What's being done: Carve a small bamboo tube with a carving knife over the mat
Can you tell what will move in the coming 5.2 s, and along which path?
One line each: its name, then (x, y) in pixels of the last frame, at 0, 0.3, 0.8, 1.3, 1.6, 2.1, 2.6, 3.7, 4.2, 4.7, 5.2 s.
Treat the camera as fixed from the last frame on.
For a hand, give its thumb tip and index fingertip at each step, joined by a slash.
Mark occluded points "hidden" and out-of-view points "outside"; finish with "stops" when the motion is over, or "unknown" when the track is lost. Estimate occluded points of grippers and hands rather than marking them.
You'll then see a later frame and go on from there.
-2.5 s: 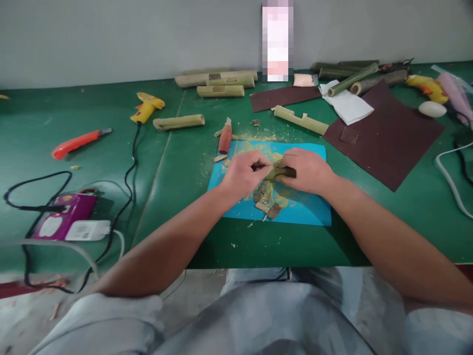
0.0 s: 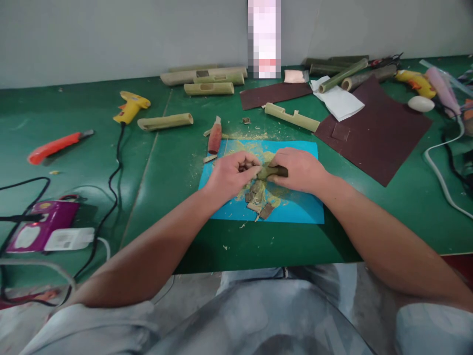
small folded sandpaper piece: (246, 167) (246, 168) (247, 161) (247, 164) (248, 162) (247, 170) (250, 159) (246, 166) (246, 168) (247, 171) (250, 178)
left hand: (260, 168)/(259, 169) (262, 169)/(259, 172) (260, 162)/(256, 165) (262, 165)/(258, 168) (261, 164)/(258, 167) (261, 168)/(259, 172) (259, 162)/(258, 167) (259, 166)/(260, 161) (259, 168)/(260, 166) (261, 170)/(259, 174) (264, 177)/(261, 184)

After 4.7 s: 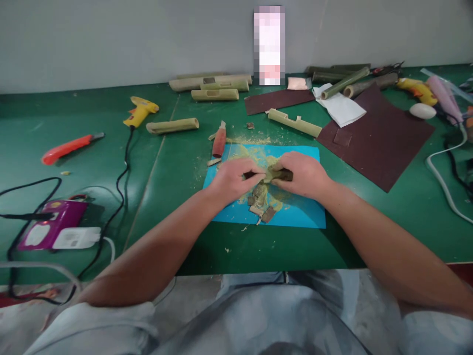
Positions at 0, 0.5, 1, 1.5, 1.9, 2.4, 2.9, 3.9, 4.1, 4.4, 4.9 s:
small folded sandpaper piece: (250, 175) (253, 181) (254, 178) (254, 182) (252, 181) (252, 178) (251, 173) (252, 176) (255, 184) (252, 174) (255, 180)
left hand: (263, 174)/(262, 178) (266, 180)/(263, 187) (265, 179)/(261, 185) (267, 179)/(264, 183) (266, 180)/(265, 182) (266, 178)/(263, 185) (265, 176)/(261, 183) (265, 179)/(263, 183) (268, 184)/(266, 188) (264, 176)/(260, 181) (266, 182)/(266, 185)

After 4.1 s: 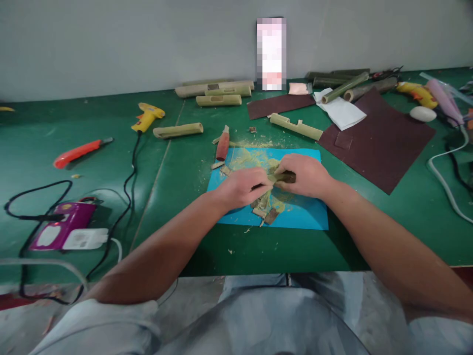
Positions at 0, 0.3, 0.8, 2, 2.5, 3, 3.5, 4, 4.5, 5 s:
small folded sandpaper piece: (258, 186) (255, 177) (259, 182) (256, 179) (257, 178) (257, 177) (257, 177) (257, 181) (256, 185) (257, 188)
left hand: (271, 187)/(269, 190) (267, 178)/(263, 183) (269, 184)/(269, 188) (269, 180)/(267, 185) (269, 180)/(266, 186) (269, 180)/(266, 185) (269, 180)/(266, 186) stops

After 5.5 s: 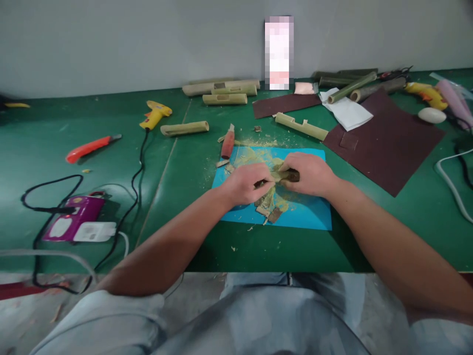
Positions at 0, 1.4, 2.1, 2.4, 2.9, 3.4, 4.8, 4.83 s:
small folded sandpaper piece: (261, 183) (263, 186) (266, 180) (268, 186) (264, 182) (263, 180) (271, 190) (270, 188)

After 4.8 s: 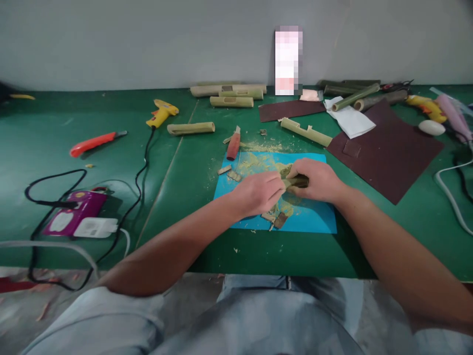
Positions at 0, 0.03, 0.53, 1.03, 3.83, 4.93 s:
small folded sandpaper piece: (276, 193) (274, 191) (275, 193) (274, 191) hidden (266, 190)

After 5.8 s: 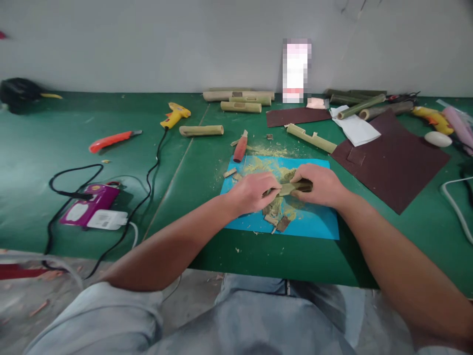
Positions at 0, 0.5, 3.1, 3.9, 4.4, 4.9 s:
small folded sandpaper piece: (269, 191) (271, 194) hidden (344, 215) (280, 189) (276, 195)

